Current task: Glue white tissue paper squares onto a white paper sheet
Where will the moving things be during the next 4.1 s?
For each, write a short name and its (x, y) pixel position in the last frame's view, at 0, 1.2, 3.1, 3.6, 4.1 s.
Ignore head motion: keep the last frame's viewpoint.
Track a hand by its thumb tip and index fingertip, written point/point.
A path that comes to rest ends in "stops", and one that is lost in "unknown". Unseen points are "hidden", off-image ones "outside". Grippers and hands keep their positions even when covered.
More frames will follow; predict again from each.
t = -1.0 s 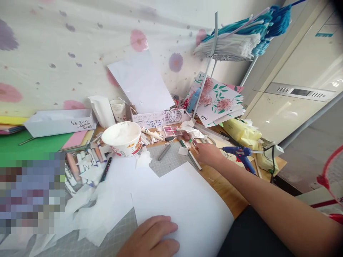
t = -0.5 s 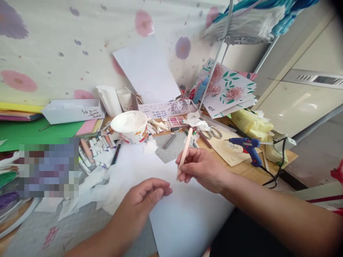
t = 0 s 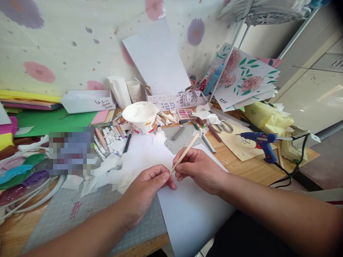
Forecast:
wooden craft stick: (184, 153) (195, 185) (197, 177) (198, 174) (201, 175)
left hand: (170, 172)/(171, 185) (167, 167)/(168, 175) (201, 172)/(199, 179) (203, 170)/(201, 180) (206, 174)/(203, 183)
right hand: (176, 170)/(176, 166) (191, 195)/(186, 193) (266, 113)/(253, 112) (254, 123)/(254, 121) (254, 128)/(254, 125)

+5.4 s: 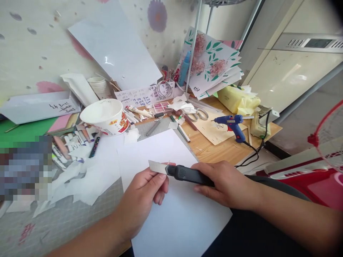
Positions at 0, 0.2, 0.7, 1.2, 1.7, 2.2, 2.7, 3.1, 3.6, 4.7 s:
wooden craft stick: (161, 178) (163, 179) (164, 186) (164, 186) (227, 230) outside outside hidden outside hidden
black utility knife: (188, 174) (188, 175) (189, 182) (193, 179) (247, 212) outside outside outside outside outside
left hand: (165, 174)/(170, 178) (167, 178)/(173, 171) (175, 187)/(175, 172) (170, 189)/(175, 176) (227, 231)/(235, 219) outside outside unknown
right hand: (197, 189)/(190, 174) (200, 186)/(191, 173) (189, 196)/(185, 172) (193, 192)/(197, 177) (251, 232)/(244, 203) outside outside outside outside/(342, 256) unknown

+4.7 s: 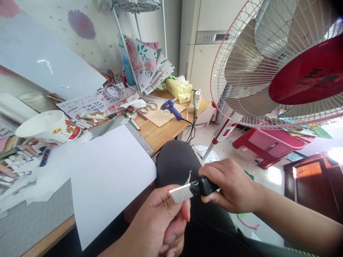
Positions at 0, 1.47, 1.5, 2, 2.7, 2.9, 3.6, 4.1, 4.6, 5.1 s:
wooden craft stick: (181, 196) (172, 199) (172, 199) (184, 200) (171, 211) (168, 216) (168, 211) (165, 218) (169, 204) (170, 205)
black utility knife: (205, 186) (197, 187) (197, 187) (218, 142) (206, 167) (197, 185) (215, 148) (203, 166) (190, 188) (199, 174)
left hand: (183, 187)/(185, 218) (179, 186)/(181, 203) (178, 186)/(182, 203) (182, 191)/(187, 211) (181, 186)/(184, 185) (178, 186)/(181, 198) (178, 186)/(182, 203) (177, 191)/(181, 197) (175, 192)/(176, 180) (180, 198)/(184, 204)
right hand: (205, 202)/(202, 183) (195, 198)/(199, 183) (195, 198)/(199, 183) (212, 151)/(219, 156) (201, 177)/(203, 170) (195, 198)/(196, 183) (207, 150)/(213, 155) (198, 175)/(203, 170) (188, 202)/(195, 188) (197, 175)/(204, 171)

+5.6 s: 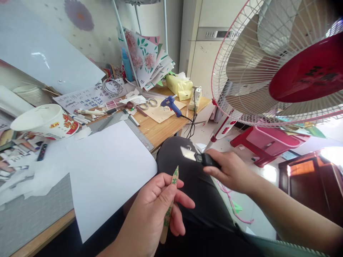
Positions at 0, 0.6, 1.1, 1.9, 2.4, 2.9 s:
wooden craft stick: (169, 205) (169, 206) (185, 216) (173, 200) (141, 205) outside
black utility knife: (207, 160) (192, 184) (202, 153) (196, 171) (203, 140) (196, 127)
left hand: (178, 180)/(182, 188) (172, 186)/(176, 207) (180, 196)/(179, 223) (176, 192)/(177, 217) (150, 193)/(156, 193) (65, 204)/(88, 208)
right hand: (202, 168)/(208, 166) (192, 201)/(193, 183) (198, 163)/(205, 161) (194, 177)/(199, 171) (198, 147)/(204, 145) (197, 133)/(198, 126)

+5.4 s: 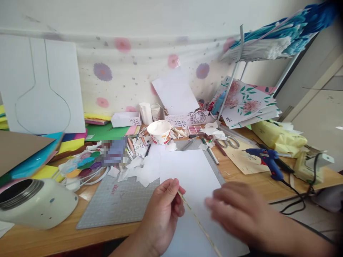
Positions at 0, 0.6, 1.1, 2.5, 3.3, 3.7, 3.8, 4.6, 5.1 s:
white paper sheet with printed back: (192, 196) (192, 196) (196, 204) (198, 186) (186, 215) (168, 187) (171, 187) (173, 176) (173, 173)
wooden craft stick: (199, 224) (235, 232) (227, 224) (224, 190) (242, 234) (220, 177) (219, 174) (226, 169) (258, 198)
left hand: (180, 179)/(182, 195) (157, 213)/(160, 211) (177, 252)/(181, 208) (176, 221)/(186, 199) (161, 204)/(161, 171) (134, 179)/(115, 152) (133, 176)/(110, 152) (153, 195)/(155, 189) (151, 193)/(152, 184)
right hand: (213, 217)/(196, 209) (223, 240)/(208, 223) (233, 245)/(212, 225) (229, 216)/(215, 191) (232, 239)/(215, 202) (202, 174)/(199, 176) (199, 172)/(198, 176) (207, 161)/(205, 163) (231, 185)/(213, 172)

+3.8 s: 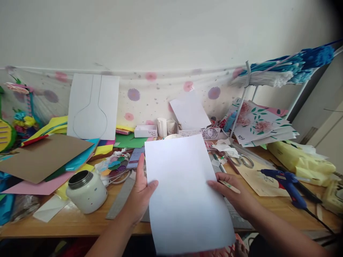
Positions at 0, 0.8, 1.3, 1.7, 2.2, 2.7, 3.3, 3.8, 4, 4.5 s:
white paper sheet with printed back: (185, 191) (188, 183) (189, 180) (189, 182) (187, 181) (188, 177) (179, 170) (178, 197) (177, 192) (212, 177)
wooden craft stick: (228, 186) (236, 182) (259, 204) (243, 196) (238, 186) (245, 191) outside (222, 190) (234, 193) (277, 203)
left hand: (157, 176)/(140, 156) (169, 197)/(170, 193) (167, 195)/(168, 189) (167, 196)/(168, 191) (168, 197)/(167, 190) (169, 202)/(167, 190) (195, 214)/(191, 183) (177, 228)/(176, 197) (171, 222)/(170, 191) (179, 197)/(171, 181)
right hand: (210, 181)/(209, 186) (218, 173)/(216, 175) (236, 192)/(222, 179) (226, 187)/(216, 182) (221, 178)/(217, 179) (222, 182)/(223, 187) outside/(194, 225) (215, 178)/(207, 181) (216, 189)/(214, 189) (249, 189)/(252, 195)

